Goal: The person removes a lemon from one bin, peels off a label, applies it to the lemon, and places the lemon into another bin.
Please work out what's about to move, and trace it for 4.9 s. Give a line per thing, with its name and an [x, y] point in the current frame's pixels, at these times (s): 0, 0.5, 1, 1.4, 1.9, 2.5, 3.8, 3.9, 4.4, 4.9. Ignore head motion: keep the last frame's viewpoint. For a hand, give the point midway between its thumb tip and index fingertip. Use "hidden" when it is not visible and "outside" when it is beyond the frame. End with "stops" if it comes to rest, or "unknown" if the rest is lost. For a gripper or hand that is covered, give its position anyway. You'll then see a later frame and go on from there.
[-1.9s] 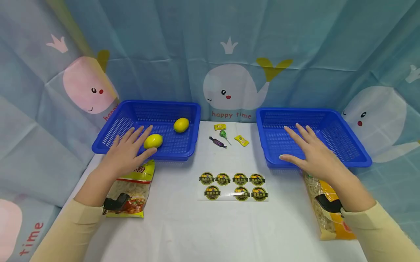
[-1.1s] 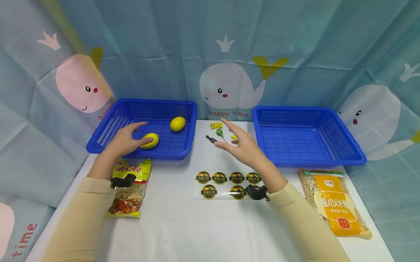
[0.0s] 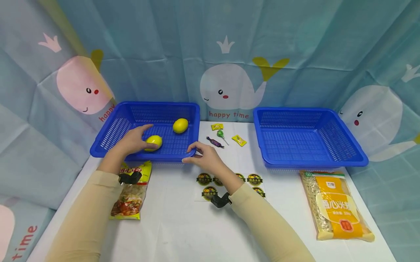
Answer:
yellow lemon: [154, 143] [159, 143] [158, 141] [159, 132] [186, 140] [213, 150] [227, 155] stops
left hand: [150, 135] [158, 140] [154, 140] [156, 130] [183, 139] [210, 149] [221, 156] stops
right hand: [181, 157] [186, 158] [185, 158] [187, 154] [201, 147] [215, 150] [227, 155] stops

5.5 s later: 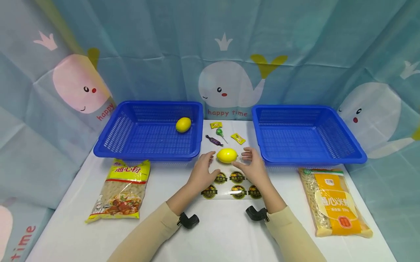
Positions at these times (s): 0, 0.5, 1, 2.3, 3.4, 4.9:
yellow lemon: [227, 155] [227, 155] [227, 155] [227, 155] [228, 155] [225, 170]
round black and gold label: [204, 177] [204, 177] [207, 180] [213, 180] [213, 183] [213, 172]
left hand: [213, 161] [208, 171] [205, 174] [210, 172] [210, 174] [213, 170]
right hand: [232, 157] [227, 178] [227, 178] [228, 176] [225, 154] [222, 167]

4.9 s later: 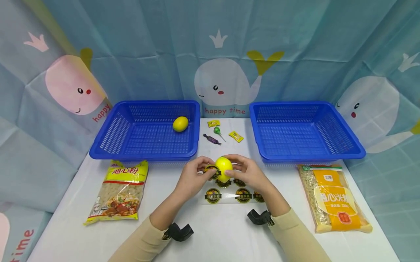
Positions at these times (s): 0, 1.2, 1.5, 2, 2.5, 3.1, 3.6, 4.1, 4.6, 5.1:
round black and gold label: [211, 172] [215, 173] [217, 174] [218, 172] [223, 175] [225, 174] [223, 171] [223, 173] stops

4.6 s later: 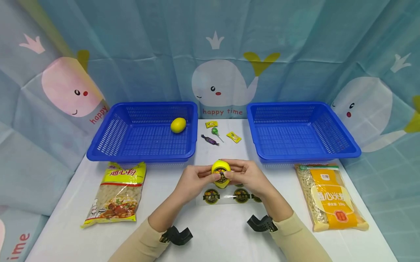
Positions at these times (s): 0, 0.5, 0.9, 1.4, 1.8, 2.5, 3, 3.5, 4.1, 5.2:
yellow lemon: [221, 174] [224, 174] [224, 174] [222, 174] [222, 174] [221, 175] [227, 174] [246, 157] [264, 144] [300, 143]
round black and gold label: [221, 175] [223, 175] [223, 175] [222, 174] [223, 174] [223, 173] [228, 173] [249, 155] [266, 141] [305, 145]
left hand: [215, 172] [213, 173] [219, 173] [217, 171] [217, 171] [218, 171] [224, 170] [243, 152] [262, 142] [260, 145]
right hand: [218, 169] [221, 168] [223, 168] [265, 143] [307, 134] [347, 142] stops

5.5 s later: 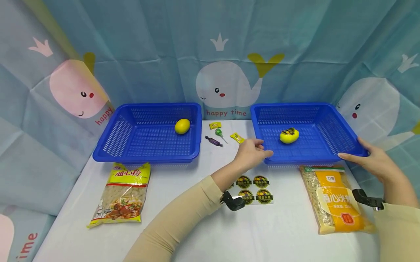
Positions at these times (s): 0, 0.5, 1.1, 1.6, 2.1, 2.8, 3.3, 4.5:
left hand: [265, 147] [265, 147] [236, 144] [204, 129] [180, 108] [175, 116] [178, 123] [177, 119]
right hand: [353, 145] [344, 135] [281, 133] [220, 137] [191, 144] stops

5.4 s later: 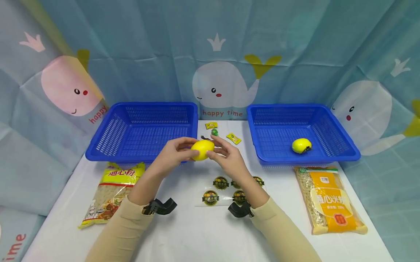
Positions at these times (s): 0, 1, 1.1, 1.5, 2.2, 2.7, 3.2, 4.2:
yellow lemon: [202, 150] [224, 161] stops
left hand: [195, 148] [219, 161] [218, 161] [217, 158] [215, 161] [207, 167] [209, 175] [214, 178]
right hand: [204, 144] [223, 159] [222, 159] [221, 157] [223, 157] [223, 178] [222, 183] [221, 177]

